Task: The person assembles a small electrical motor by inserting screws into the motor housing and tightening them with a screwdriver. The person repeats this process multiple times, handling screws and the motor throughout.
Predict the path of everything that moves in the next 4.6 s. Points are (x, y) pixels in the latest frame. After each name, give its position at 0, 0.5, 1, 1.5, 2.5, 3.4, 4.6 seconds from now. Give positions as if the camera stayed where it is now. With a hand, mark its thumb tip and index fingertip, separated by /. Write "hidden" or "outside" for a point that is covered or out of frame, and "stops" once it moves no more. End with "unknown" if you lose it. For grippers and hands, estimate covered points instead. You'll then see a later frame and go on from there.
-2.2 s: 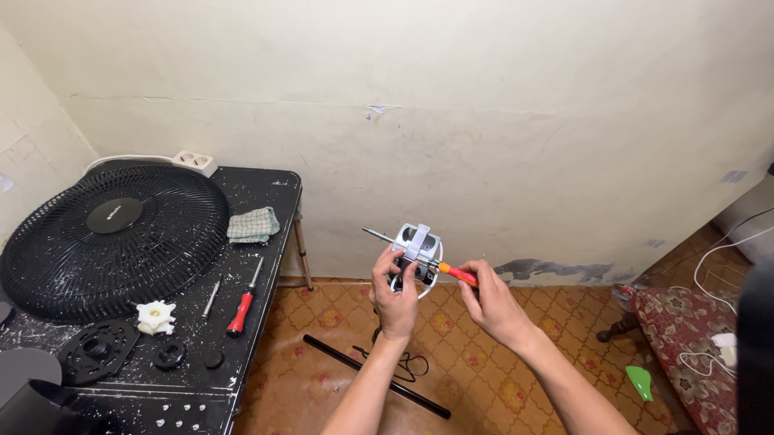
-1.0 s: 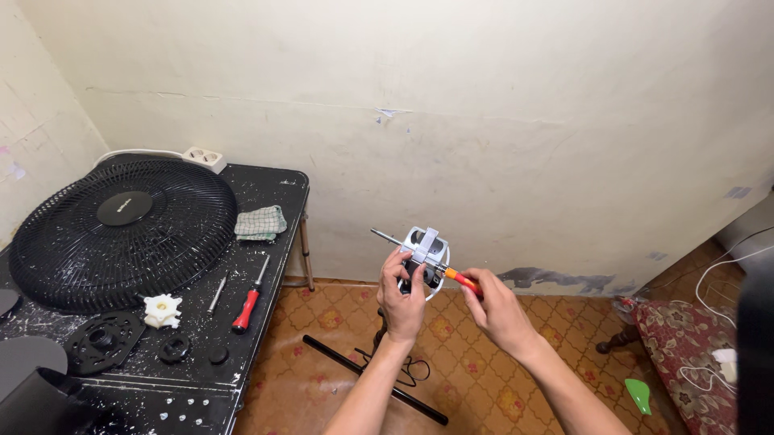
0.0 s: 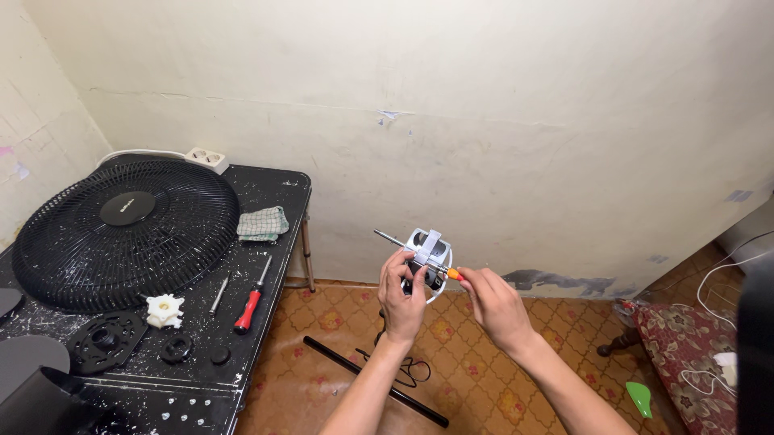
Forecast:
left hand: (423, 268)/(409, 275) (412, 263)/(409, 254) (425, 267)/(405, 258) (420, 266)/(403, 259) (417, 267)/(401, 250) (415, 267)/(406, 250) (408, 270)/(396, 253)
right hand: (462, 282)/(462, 268) (458, 296)/(462, 278) (464, 290)/(468, 273) (457, 296)/(464, 280) (451, 289)/(452, 272) (443, 284)/(442, 277) (444, 293)/(446, 276)

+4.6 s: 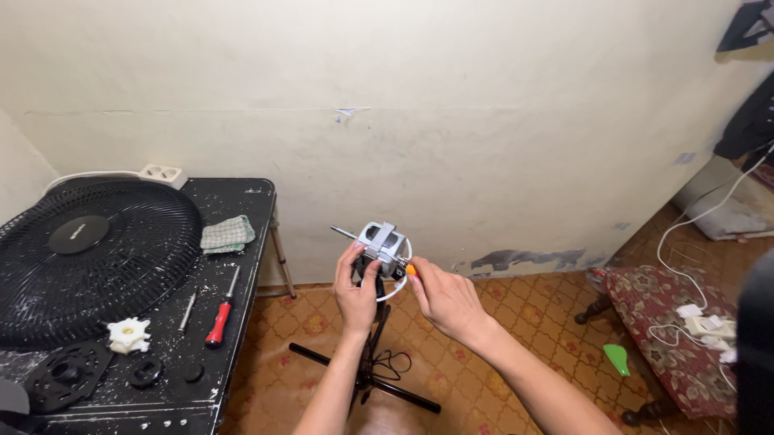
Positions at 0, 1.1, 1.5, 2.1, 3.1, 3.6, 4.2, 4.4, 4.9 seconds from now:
small red and orange screwdriver: (412, 271) (329, 303) (218, 314) (206, 302) (211, 306) stops
left hand: (377, 261)/(363, 245) (332, 312)/(325, 296) (221, 323)/(213, 313) (209, 308)/(202, 306) (278, 266)/(275, 263) (373, 263)/(356, 245) (375, 260)/(364, 248) (379, 256)/(366, 242) (373, 261)/(366, 253)
right hand: (411, 279)/(412, 261) (388, 287)/(399, 254) (363, 267)/(376, 225) (362, 263)/(380, 227) (369, 269)/(393, 231) (381, 281)/(394, 231) (385, 278)/(397, 228) stops

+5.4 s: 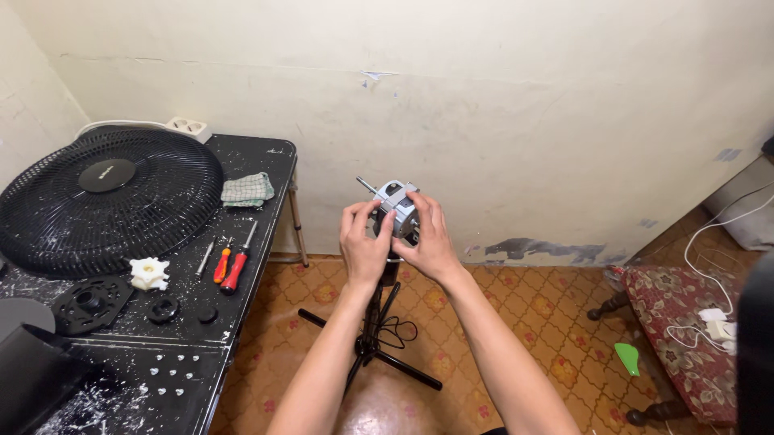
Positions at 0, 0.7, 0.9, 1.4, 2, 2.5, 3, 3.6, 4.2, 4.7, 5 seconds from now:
long silver screw: hidden hidden hidden hidden (97, 424) (97, 427) (109, 430) (110, 411) (200, 312) (333, 285) (365, 275)
left hand: (392, 215)/(378, 203) (325, 247)/(314, 252) (230, 283)/(219, 286) outside (99, 433)/(90, 434) outside/(91, 430) outside/(99, 428) outside/(68, 392) (119, 312)/(194, 256) (273, 262)/(329, 220) (298, 252)/(361, 206)
right hand: (394, 240)/(411, 191) (387, 243)/(408, 192) (372, 241)/(397, 195) (221, 345)/(207, 334) (114, 431)/(108, 416) (110, 429)/(99, 409) (112, 433)/(115, 420) (113, 415)/(119, 410) (209, 327)/(210, 310) (342, 291)/(344, 275) (388, 307)/(395, 274)

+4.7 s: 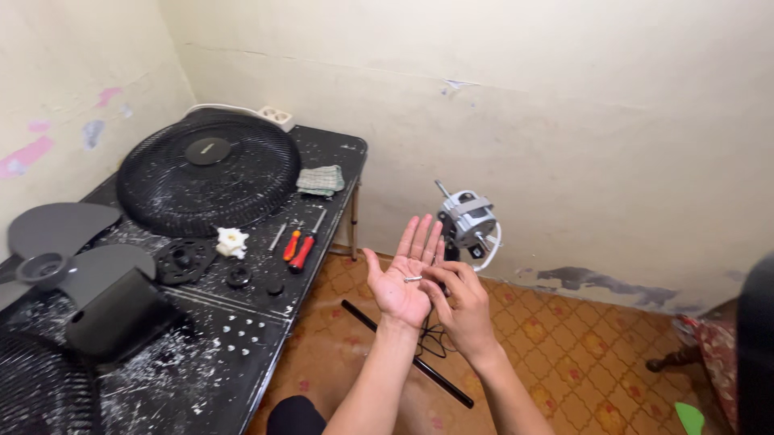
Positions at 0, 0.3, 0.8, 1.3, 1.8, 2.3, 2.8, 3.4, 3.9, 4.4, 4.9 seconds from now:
long silver screw: (412, 278) (445, 273) (465, 280) (486, 292) (496, 269) (492, 281) (489, 293) (486, 296) (483, 298) (486, 285) (488, 281)
left hand: (361, 246)/(417, 216) (385, 241)/(451, 208) (411, 241)/(476, 215) (429, 235)/(493, 216) (441, 239)/(507, 225) (454, 242)/(514, 233) (442, 235)/(502, 219) (437, 243)/(493, 226) (436, 233)/(490, 213) (431, 239)/(494, 222) (456, 242)/(487, 224)
right hand: (424, 284)/(427, 270) (462, 308)/(472, 278) (484, 304)/(491, 282) (490, 297)/(493, 288) (500, 277)/(505, 270) (507, 279)/(504, 262) (493, 305)/(490, 286) (504, 296)/(491, 281) (494, 305)/(494, 294) (501, 293)/(487, 269) (495, 275)/(495, 260)

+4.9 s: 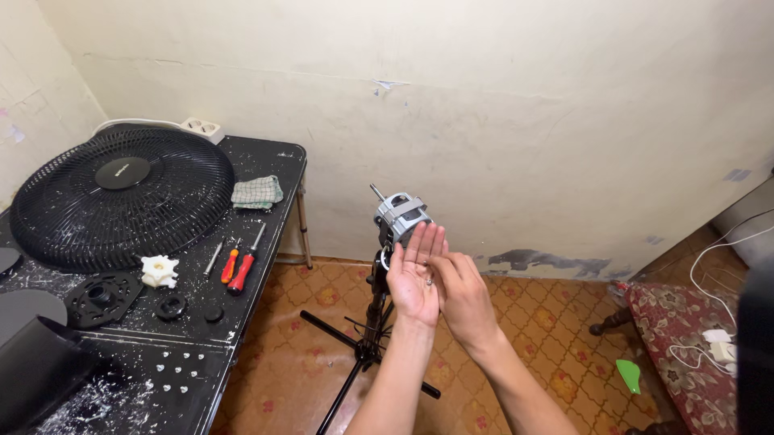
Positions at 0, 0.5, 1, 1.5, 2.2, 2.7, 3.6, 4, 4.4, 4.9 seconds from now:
long silver screw: (428, 280) (426, 279) (421, 267) (431, 279) (438, 293) (448, 288) (467, 280) (464, 291) (457, 285) (449, 276)
left hand: (395, 245)/(424, 223) (389, 245)/(439, 225) (369, 246)/(426, 215) (385, 254)/(440, 229) (405, 257)/(454, 245) (419, 260)/(457, 253) (453, 283)/(464, 280) (455, 297)/(456, 294) (452, 293)/(452, 288) (440, 276)/(447, 276)
right hand: (433, 275)/(430, 259) (440, 280)/(429, 266) (468, 292)/(460, 268) (463, 302)/(455, 289) (449, 304)/(445, 289) (450, 319)/(439, 305) (471, 288)/(476, 280) (466, 297)/(470, 288) (463, 293)/(465, 284) (453, 282)/(455, 273)

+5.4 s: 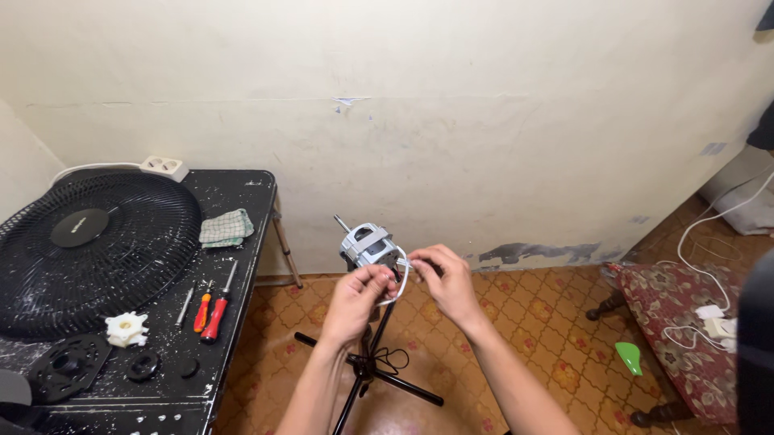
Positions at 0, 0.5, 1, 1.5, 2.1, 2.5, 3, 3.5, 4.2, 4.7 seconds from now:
silver fan motor: (369, 248) (376, 252) (376, 252) (379, 253) (381, 256) (379, 255) (373, 252) (365, 250) (353, 247) (359, 243)
long silver screw: (408, 261) (395, 240) hidden hidden hidden hidden hidden hidden hidden hidden
left hand: (385, 276)/(392, 279) (379, 217)/(379, 217) (381, 223)/(379, 221) (379, 223)/(379, 221) (379, 225)/(379, 222) (381, 226)/(380, 223) (341, 234)/(344, 231) (338, 284)/(342, 281) (323, 282)/(328, 278) (333, 274)/(342, 269)
right hand: (417, 262)/(413, 255) (401, 241)/(401, 237) (406, 246)/(395, 239) (397, 244)/(394, 228) (399, 246)/(397, 239) (396, 243)/(394, 230) (397, 244)/(390, 231) (395, 247)/(389, 233) (371, 256)/(379, 234) (368, 253)/(373, 229)

